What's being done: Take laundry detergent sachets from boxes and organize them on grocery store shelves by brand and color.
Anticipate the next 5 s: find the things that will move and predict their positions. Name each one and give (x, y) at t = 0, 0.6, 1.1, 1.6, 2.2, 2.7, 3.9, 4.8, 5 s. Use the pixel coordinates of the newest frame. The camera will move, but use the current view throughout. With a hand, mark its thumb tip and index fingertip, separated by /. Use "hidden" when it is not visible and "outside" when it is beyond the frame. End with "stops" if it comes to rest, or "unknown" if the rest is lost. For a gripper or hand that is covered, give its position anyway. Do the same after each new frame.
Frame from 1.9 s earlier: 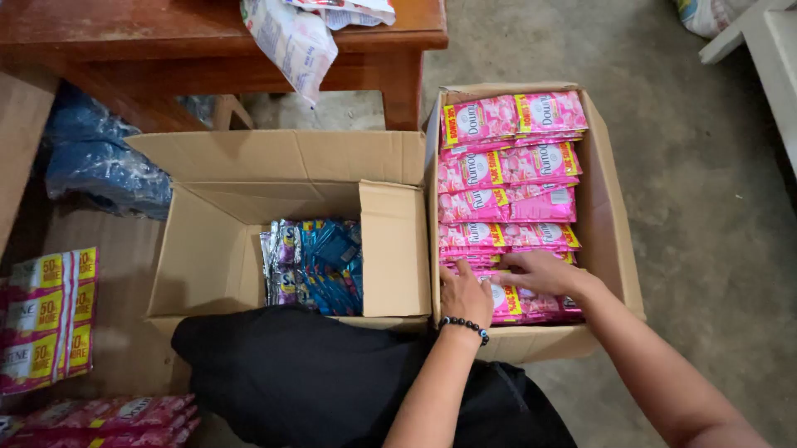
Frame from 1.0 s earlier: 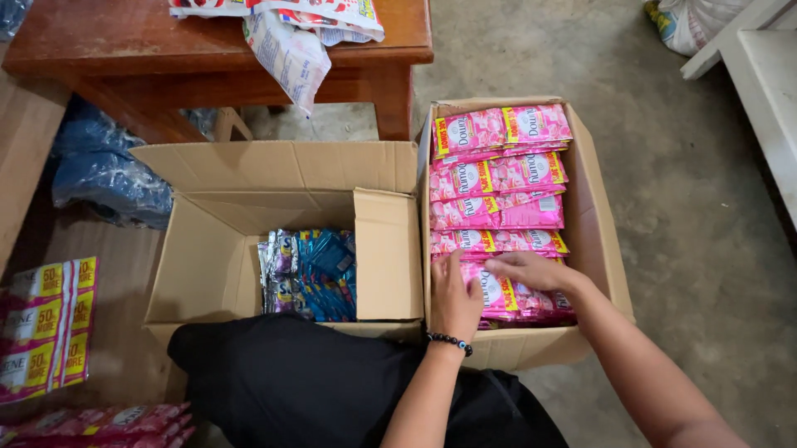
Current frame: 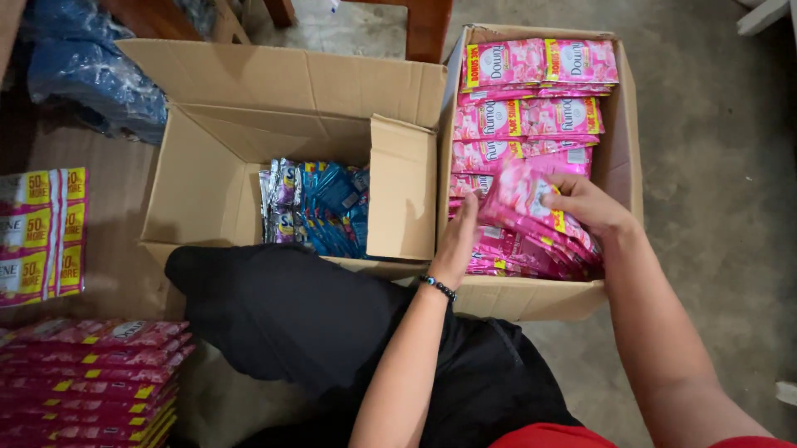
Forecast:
bunch of pink Downy sachets: (538, 212) (541, 210) (543, 210) (543, 205) (487, 227) (376, 253) (349, 275) (70, 429) (80, 410)
left hand: (470, 201)/(482, 192) (472, 242)/(450, 221) (466, 232)/(462, 227) (494, 224)/(494, 207) (452, 219)/(449, 199) (308, 275)/(339, 215) (283, 265)/(271, 230) outside outside
right hand: (544, 200)/(527, 190) (547, 197)/(532, 190) (548, 199)/(534, 192) (565, 178)/(538, 169) (503, 209)/(473, 176) (378, 238)/(377, 197) (397, 295)/(345, 212) outside outside

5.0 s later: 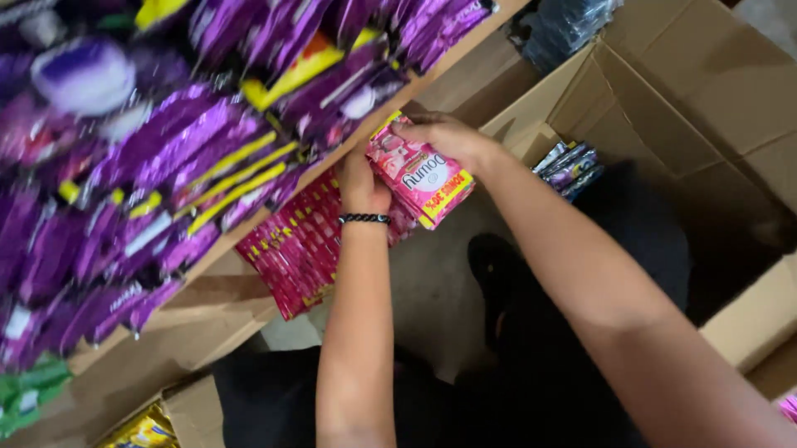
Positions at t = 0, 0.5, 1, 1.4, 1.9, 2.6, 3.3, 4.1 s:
bunch of pink Downy sachets: (417, 172) (411, 185) (416, 187) (359, 140) (360, 144) (362, 146) (358, 149) (396, 184)
left hand: (364, 134)/(366, 122) (370, 145)/(363, 133) (380, 157)/(375, 146) (369, 167)/(331, 133) (376, 165)/(346, 136) (359, 167)/(342, 145) (364, 162)/(342, 149) (367, 161)/(351, 155)
right hand: (395, 129)/(389, 128) (391, 140)/(380, 157) (386, 129)/(391, 110) (377, 95)/(383, 81) (379, 65)/(384, 57) (401, 48)/(412, 31) (373, 92)/(383, 63) (382, 122)/(377, 105)

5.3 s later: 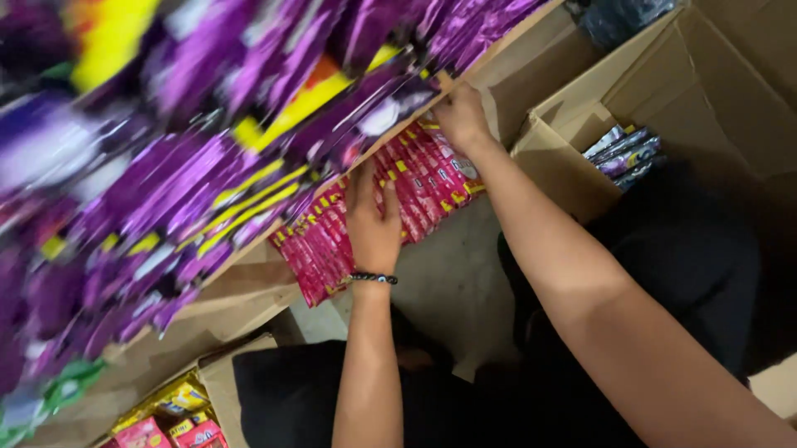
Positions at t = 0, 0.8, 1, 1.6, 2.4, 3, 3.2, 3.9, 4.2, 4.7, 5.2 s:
bunch of pink Downy sachets: (446, 162) (406, 161) stops
cardboard box of Surf and Del sachets: (187, 408) (187, 408) (187, 408) (187, 408) outside outside outside outside outside outside (324, 447)
left hand: (389, 182)/(367, 156) (406, 224)/(394, 214) (407, 221)/(394, 206) (390, 276)/(366, 249) outside (294, 441)/(279, 445) (303, 438)/(294, 438) outside outside outside outside/(403, 440)
right hand: (434, 98)/(431, 83) (392, 201)/(388, 194) (404, 204)/(396, 194) (400, 208)/(388, 202) outside (317, 431)/(314, 429) (311, 423)/(314, 421) (310, 373)/(290, 360) (324, 352)/(307, 338) (332, 340)/(330, 334) (360, 324)/(366, 322)

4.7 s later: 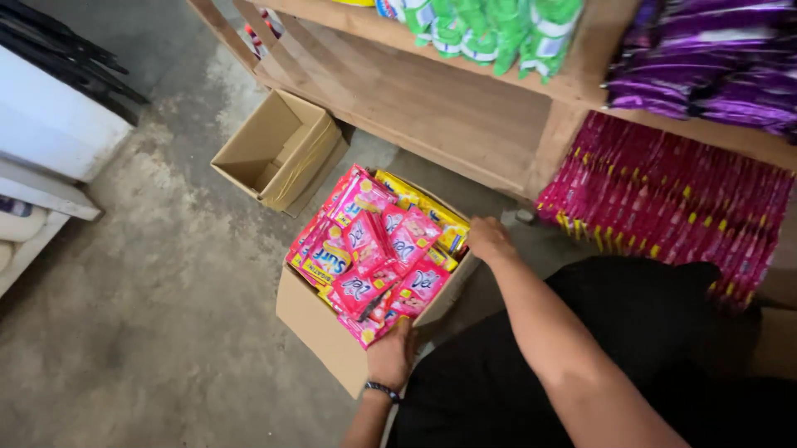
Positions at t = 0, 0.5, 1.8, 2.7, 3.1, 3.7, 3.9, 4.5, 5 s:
cardboard box of Surf and Del sachets: (374, 264) (403, 268) (411, 257) stops
left hand: (414, 333)/(407, 328) (432, 345)/(431, 332) (448, 219)/(447, 203) (415, 218)/(419, 209) (425, 195)/(427, 175) (389, 260)/(378, 250) (394, 323)/(376, 303) (424, 308)/(405, 264) (406, 302)/(402, 258)
right hand: (476, 231)/(475, 226) (508, 250)/(509, 255) (488, 239)/(482, 230) (475, 262)/(474, 255) (486, 251)/(481, 238) (459, 262)/(467, 241) (457, 264)/(462, 234) (468, 231)/(459, 238) (475, 288)/(488, 274)

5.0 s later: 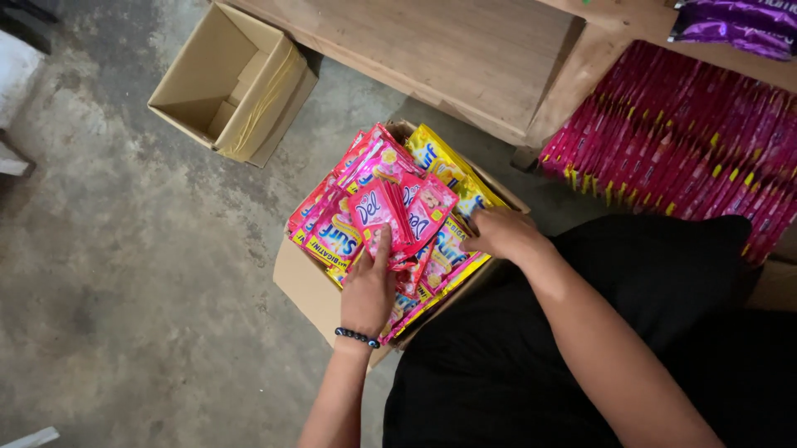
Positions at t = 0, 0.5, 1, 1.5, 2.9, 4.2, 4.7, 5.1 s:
bunch of pink Surf sachets: (354, 205) (354, 205) (354, 205) (341, 205) (528, 403) outside outside outside
left hand: (390, 273)/(382, 226) (425, 285)/(381, 230) (431, 296)/(385, 238) (321, 243)/(281, 226) (419, 312)/(437, 276) outside outside outside
right hand: (465, 251)/(479, 233) (461, 245)/(471, 228) (452, 239)/(458, 221) (448, 194)/(449, 182) (455, 266)/(449, 229) outside outside outside

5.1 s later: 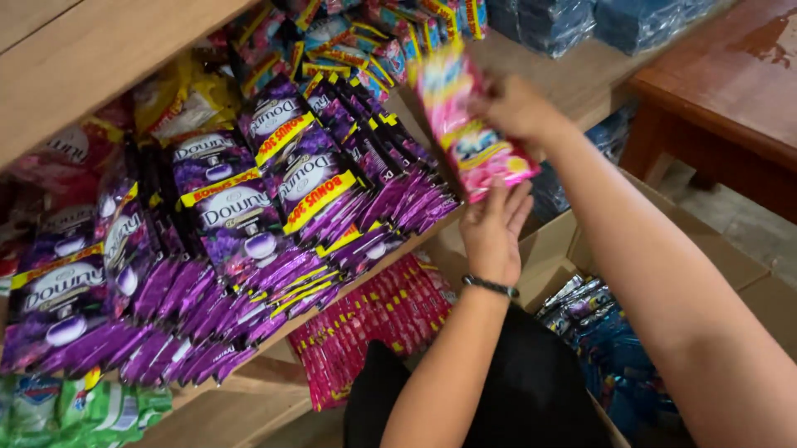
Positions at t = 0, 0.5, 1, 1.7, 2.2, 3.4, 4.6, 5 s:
bunch of pink Surf sachets: (468, 124) (450, 138) (449, 137) (449, 137) (449, 137) (449, 137) (449, 137) hidden
bunch of red Surf sachets: outside outside outside outside outside outside (524, 197) (420, 107)
left hand: (497, 185)/(501, 176) (478, 177)/(499, 179) (476, 244)/(489, 238) outside outside outside (504, 303)/(466, 239) (442, 171)/(449, 158)
right hand: (474, 93)/(482, 87) (456, 121)/(448, 98) (503, 90)/(503, 73) outside outside outside (524, 199)/(556, 156) (422, 85)/(424, 54)

